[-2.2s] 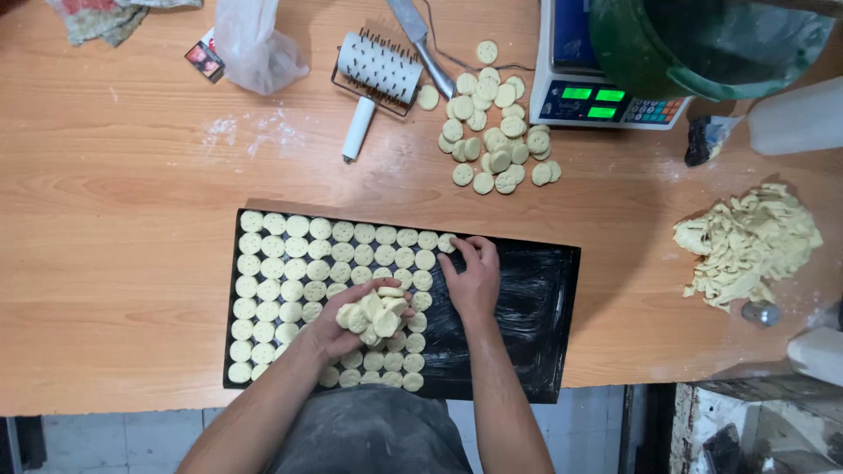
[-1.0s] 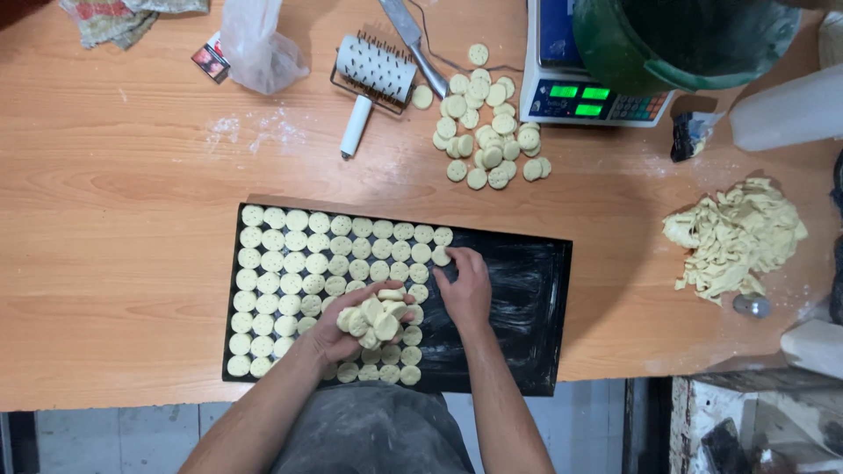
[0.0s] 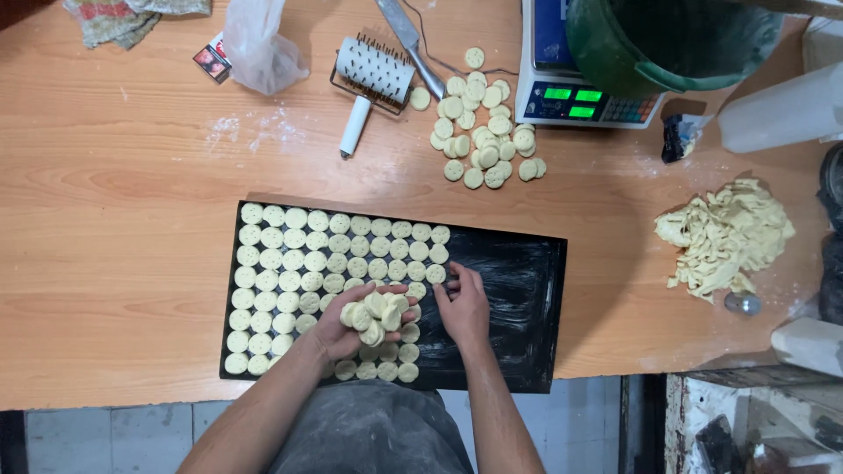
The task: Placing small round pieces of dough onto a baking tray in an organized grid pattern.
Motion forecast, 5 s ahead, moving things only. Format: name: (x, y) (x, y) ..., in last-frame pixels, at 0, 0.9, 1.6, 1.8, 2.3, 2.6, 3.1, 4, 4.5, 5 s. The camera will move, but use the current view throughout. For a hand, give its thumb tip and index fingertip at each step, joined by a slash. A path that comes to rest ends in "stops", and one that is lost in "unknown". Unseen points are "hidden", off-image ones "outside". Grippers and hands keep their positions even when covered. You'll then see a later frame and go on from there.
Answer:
handful of dough rounds: (374, 316) (372, 327) (377, 332) (377, 331) (376, 337) (377, 336) (384, 339) (381, 351) (390, 366) (390, 367)
pale dough round: hidden hidden hidden (392, 323) (432, 308) stops
pale dough round: hidden hidden hidden hidden hidden hidden (409, 334) (436, 331) stops
left hand: (373, 281)/(408, 288) (373, 293)/(400, 298) (378, 296)/(407, 303) (382, 294)/(408, 305) (382, 306)/(407, 304) (382, 307)/(413, 308) (388, 310)/(416, 314) (394, 324)/(424, 324) (404, 336)/(425, 343) (393, 323)/(420, 351)
right hand: (436, 285)/(451, 264) (436, 304)/(438, 289) (422, 316)/(425, 296) (384, 341)/(393, 310) (439, 316)/(446, 304) (431, 325)/(444, 304) (406, 344)/(417, 327) (433, 340)/(438, 318) (448, 341)/(458, 332) (445, 348)/(450, 339)

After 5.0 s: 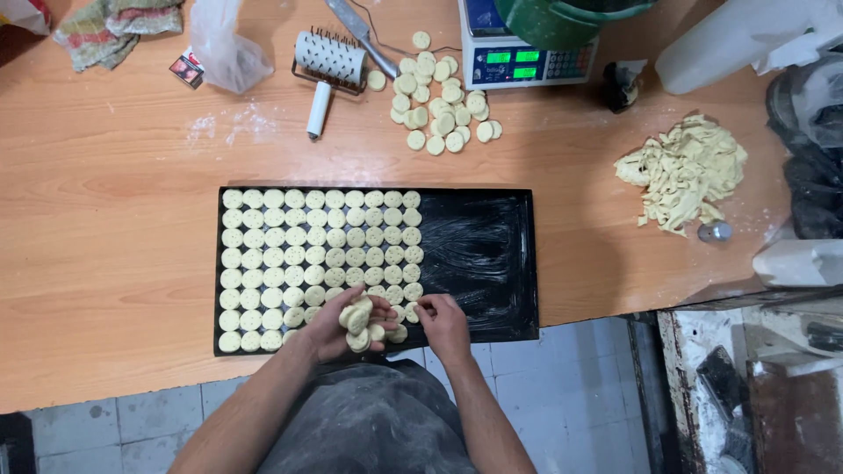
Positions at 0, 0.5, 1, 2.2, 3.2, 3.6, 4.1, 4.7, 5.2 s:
handful of dough rounds: (360, 323) (373, 335) (362, 321) (368, 283) (385, 236) (396, 252) (387, 272) (390, 257) (391, 257)
pale dough round: hidden (399, 304) (415, 325) (405, 336) stops
left hand: (360, 282)/(388, 306) (384, 293)/(410, 320) (364, 287)/(383, 303) (364, 246)/(380, 260) (388, 224)/(399, 237) (399, 251)/(400, 266) (399, 254)/(408, 258) (387, 233)/(406, 239) (393, 241)/(404, 246)
right hand: (415, 308)/(421, 301) (401, 311)/(405, 300) (413, 328)/(425, 317) (368, 277)/(370, 251) (428, 210)/(435, 208) (426, 207)/(434, 202) (422, 229)/(427, 215) (402, 242)/(403, 227) (415, 252)/(417, 248)

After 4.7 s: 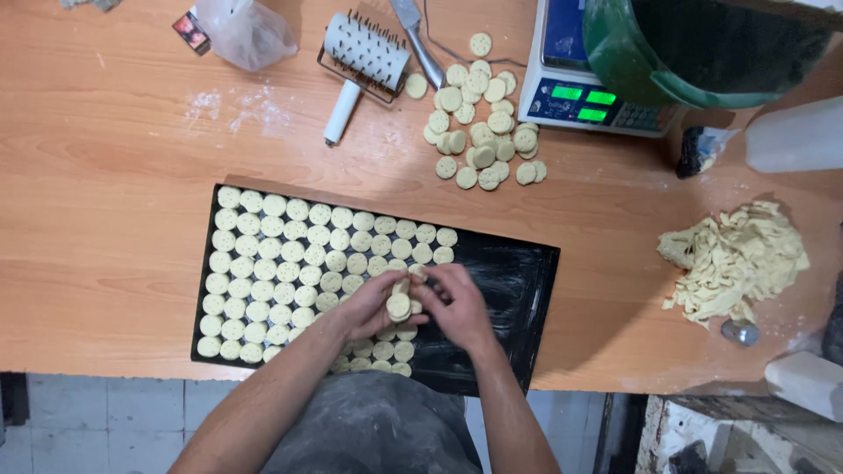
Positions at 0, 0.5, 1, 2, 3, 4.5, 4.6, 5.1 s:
handful of dough rounds: (402, 300) (403, 299) (396, 275) (394, 298) (388, 305) hidden hidden hidden
pale dough round: hidden (413, 301) (426, 290) (443, 261) stops
pale dough round: hidden hidden hidden (435, 297) (442, 281) stops
pale dough round: hidden hidden hidden hidden (429, 316) (435, 300) stops
pale dough round: hidden hidden hidden hidden hidden (425, 333) (426, 333) (434, 314)
left hand: (403, 270)/(423, 282) (408, 282)/(419, 287) (394, 260)/(402, 270) (410, 313)/(407, 296) (394, 309)/(399, 303) (389, 347)/(391, 335) (391, 345)/(393, 333) (451, 152)/(435, 96)
right hand: (418, 292)/(423, 271) (430, 301)/(433, 293) (426, 297)/(432, 285) (436, 296)/(442, 292) (425, 333)/(434, 318) (416, 346)/(430, 329) (417, 348)/(434, 329) (473, 176)/(480, 112)

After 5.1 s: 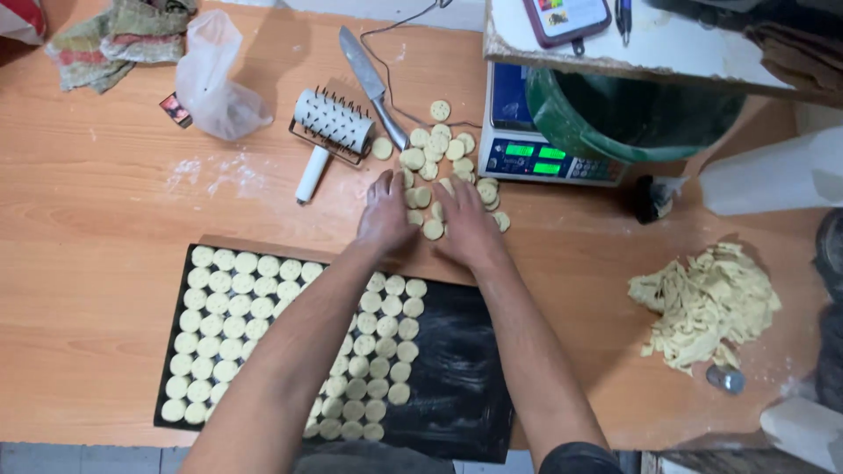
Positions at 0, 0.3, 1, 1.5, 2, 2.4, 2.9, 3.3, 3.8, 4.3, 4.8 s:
large handful of dough rounds: (423, 200) (427, 208) (409, 234) (363, 260) (352, 325) (339, 332) (347, 333) (351, 333) (365, 317) (375, 333) (367, 323)
left hand: (415, 221)/(397, 172) (420, 231)/(419, 197) (396, 209)/(409, 210) (342, 237)/(369, 230) (354, 306)/(372, 301) (342, 313)/(359, 306) (347, 314)/(370, 306) (353, 312)/(375, 306) (337, 286)/(380, 285) (369, 302)/(399, 300) (358, 294)/(387, 291)
right hand: (435, 244)/(437, 186) (445, 236)/(434, 197) (403, 255)/(411, 214) (417, 264)/(433, 227) (412, 243)/(428, 229) (411, 260)/(427, 252) (446, 245)/(465, 240) (430, 263)/(453, 242) (419, 274)/(433, 261) (470, 259)/(486, 255) (458, 235)/(482, 207)

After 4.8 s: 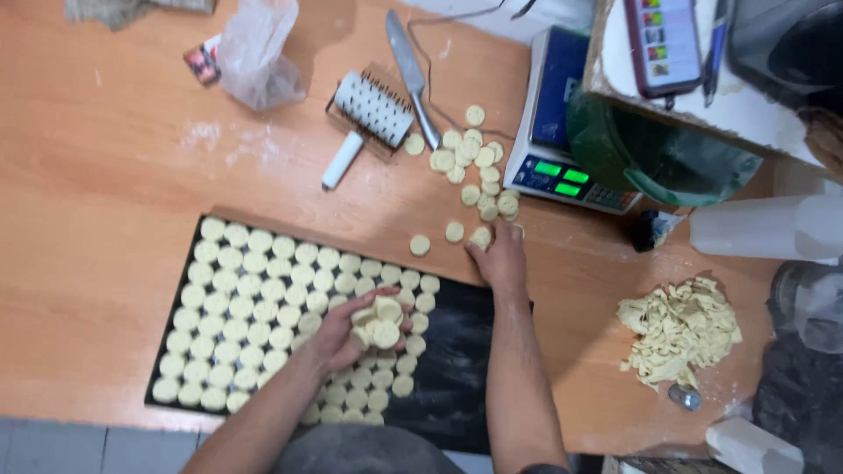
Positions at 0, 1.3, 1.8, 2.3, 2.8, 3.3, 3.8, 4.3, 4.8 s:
large handful of dough rounds: (378, 323) (376, 305) (359, 330) (376, 331) (354, 319) (358, 325) (357, 327) (355, 328) (354, 316)
left hand: (371, 293)/(399, 291) (364, 274)/(395, 275) (340, 296)/(381, 300) (366, 299)/(404, 305) (342, 290)/(379, 292) (352, 294)/(385, 300) (351, 293)/(385, 299) (349, 293)/(383, 300) (345, 285)/(379, 284)
right hand: (467, 241)/(494, 217) (384, 245)/(390, 235) (414, 194)/(419, 175) (426, 169)/(444, 140) (431, 191)/(444, 164) (430, 194)/(437, 180) (408, 241)/(416, 208) (406, 254)/(399, 234) (406, 257)/(397, 235)

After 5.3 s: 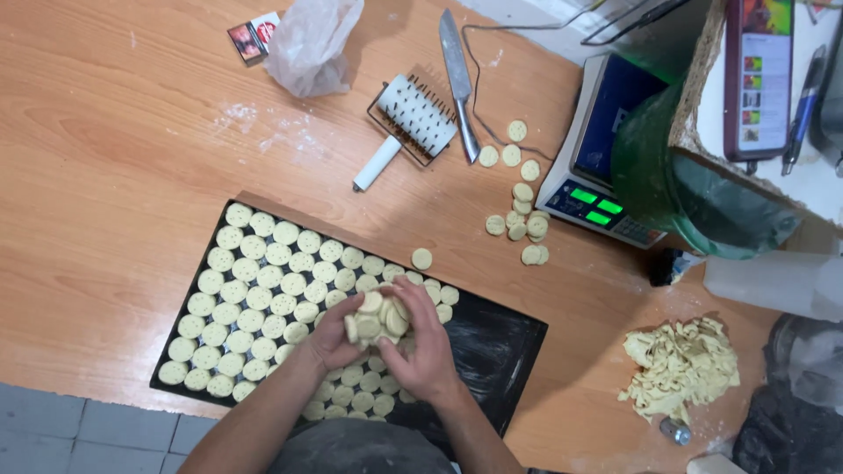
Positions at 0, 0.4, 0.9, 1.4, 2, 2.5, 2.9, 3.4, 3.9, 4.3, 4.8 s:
large handful of dough rounds: (375, 320) (370, 322) (337, 333) (292, 392) (263, 438) (241, 455) (253, 464) (296, 423) (314, 443) (306, 453) (321, 407)
pale dough round: (421, 258) (421, 258) (416, 249) (417, 347) (392, 432) stops
pale dough round: hidden hidden hidden (418, 298) (418, 298) (418, 298) (434, 297) (406, 403) (385, 432) (383, 440) (383, 440)
pale dough round: hidden hidden hidden hidden hidden hidden hidden hidden hidden (417, 422) (452, 313)
left hand: (362, 293)/(394, 293) (351, 288)/(397, 286) (306, 300)/(364, 298) (258, 352)/(322, 347) (231, 387)/(296, 391) (209, 411)/(280, 401) (203, 435)/(278, 408) (259, 388)/(321, 374) (294, 393)/(356, 403) (290, 403)/(348, 417) (301, 362)/(355, 367)
right hand: (381, 344)/(388, 290) (380, 338)/(399, 278) (411, 253)/(428, 252) (409, 349)/(433, 339) (384, 438)/(413, 410) (389, 429)/(411, 408) (430, 301)/(451, 292) (398, 412)/(407, 399) (389, 438)/(400, 428) (414, 424)/(427, 405) (445, 327)/(456, 318)

